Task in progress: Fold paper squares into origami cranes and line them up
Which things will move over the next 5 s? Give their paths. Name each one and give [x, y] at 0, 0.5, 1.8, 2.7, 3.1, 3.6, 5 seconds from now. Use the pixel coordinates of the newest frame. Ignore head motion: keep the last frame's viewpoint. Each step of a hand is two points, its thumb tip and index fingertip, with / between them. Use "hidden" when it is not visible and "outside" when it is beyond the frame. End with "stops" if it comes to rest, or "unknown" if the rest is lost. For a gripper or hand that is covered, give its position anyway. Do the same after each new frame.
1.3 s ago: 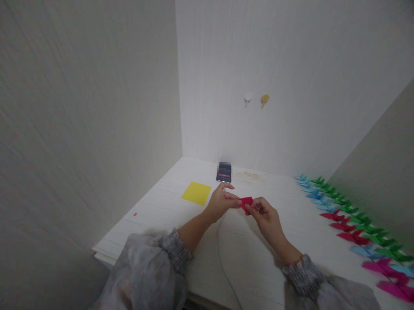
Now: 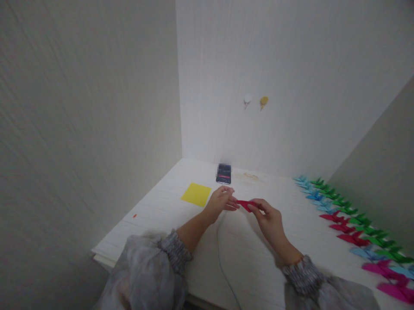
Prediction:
red origami paper: [245, 205] [241, 213] [246, 203] [247, 204] [248, 204] [249, 204] [242, 204]
left hand: [234, 190]/[235, 194] [240, 206]/[238, 200] [242, 208]/[238, 203] [242, 210]/[241, 204] [243, 212]/[242, 206] [243, 212]/[238, 201] [243, 212]/[231, 198]
right hand: [250, 206]/[248, 203] [250, 216]/[242, 212] [247, 205]/[249, 210] [248, 204]/[250, 209] [249, 203]/[255, 202] [251, 202]/[257, 200] [244, 208]/[249, 202]

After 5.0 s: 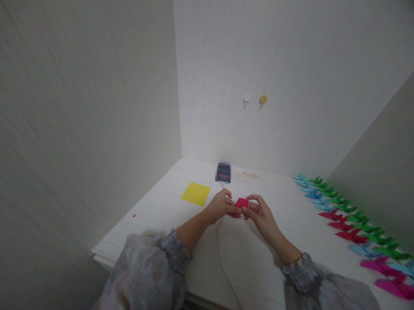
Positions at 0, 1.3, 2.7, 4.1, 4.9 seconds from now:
left hand: [242, 211]/[231, 197] [241, 213]/[233, 199] [236, 201]/[237, 200] [238, 198]/[238, 203] [239, 206]/[235, 200]

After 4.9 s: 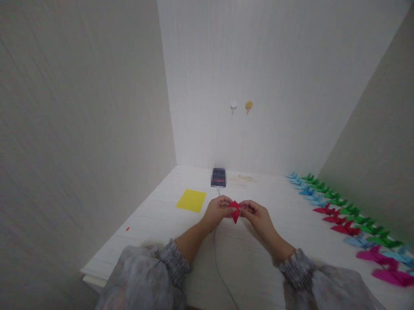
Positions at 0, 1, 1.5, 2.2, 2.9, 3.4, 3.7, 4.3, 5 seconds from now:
red origami paper: [235, 212] [238, 214] [237, 215] [236, 213] [237, 223] [235, 221] [235, 224] [235, 218] [232, 215]
left hand: [237, 210]/[232, 203] [235, 208]/[235, 205] [237, 207]/[234, 204] [237, 210]/[233, 202] [238, 216]/[231, 205] [236, 213]/[227, 203] [237, 219]/[230, 207] [234, 212]/[225, 203] [233, 213]/[225, 202]
right hand: [239, 208]/[239, 205] [243, 209]/[242, 209] [243, 212]/[240, 211] [240, 208]/[237, 212] [238, 215]/[239, 222] [237, 210]/[239, 219] [235, 213]/[238, 222] [236, 209]/[241, 219] [235, 209]/[236, 216]

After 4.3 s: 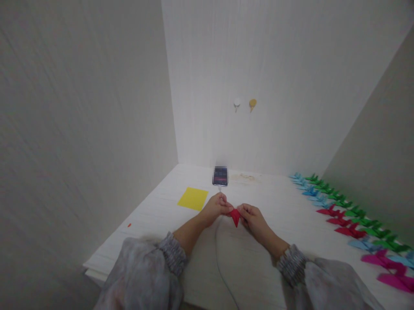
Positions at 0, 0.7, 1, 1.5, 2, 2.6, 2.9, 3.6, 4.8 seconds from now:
red origami paper: [235, 216] [233, 213] [233, 214] [233, 214] [236, 212] [234, 209] [237, 214] [232, 206] [231, 214]
left hand: [234, 210]/[225, 201] [234, 211]/[226, 200] [234, 209]/[227, 201] [233, 205]/[224, 199] [236, 212]/[231, 203] [235, 211]/[232, 203] [236, 210]/[231, 208] [229, 206]/[231, 200] [230, 213]/[235, 210]
right hand: [237, 207]/[241, 217] [236, 207]/[237, 214] [235, 208]/[236, 215] [236, 208]/[235, 211] [239, 204]/[238, 211] [239, 204]/[236, 205] [238, 205]/[238, 212] [239, 211]/[237, 209] [236, 219]/[232, 222]

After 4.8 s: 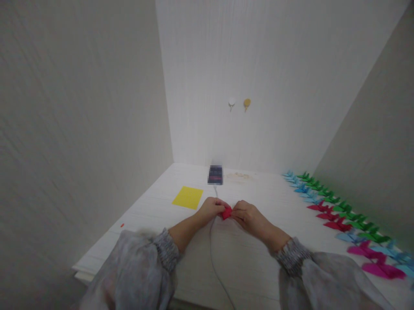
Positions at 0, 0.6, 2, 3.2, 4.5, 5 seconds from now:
left hand: [225, 210]/[230, 208] [233, 209]/[231, 205] [233, 212]/[230, 202] [234, 204]/[233, 202] [231, 202]/[232, 200] [230, 204]/[229, 201]
right hand: [231, 216]/[227, 219] [232, 211]/[232, 213] [238, 207]/[235, 208] [240, 206]/[234, 205] [235, 202]/[232, 203] [235, 202]/[231, 205]

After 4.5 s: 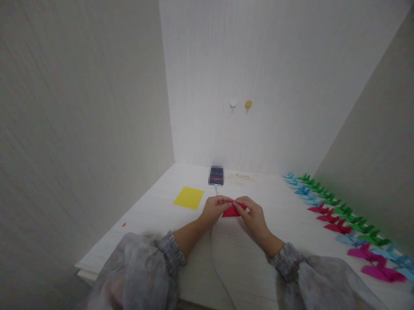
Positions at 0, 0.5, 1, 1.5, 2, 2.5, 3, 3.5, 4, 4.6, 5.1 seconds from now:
red origami paper: [233, 210] [233, 211] [232, 212] [231, 211] [232, 211] [232, 210] [235, 214] [235, 211] [232, 204] [230, 201] [232, 206]
right hand: [236, 204]/[233, 205] [236, 204]/[233, 207] [238, 203]/[234, 204] [238, 202]/[234, 204] [239, 202]/[234, 202] [245, 198]/[240, 200] [237, 202]/[237, 204] stops

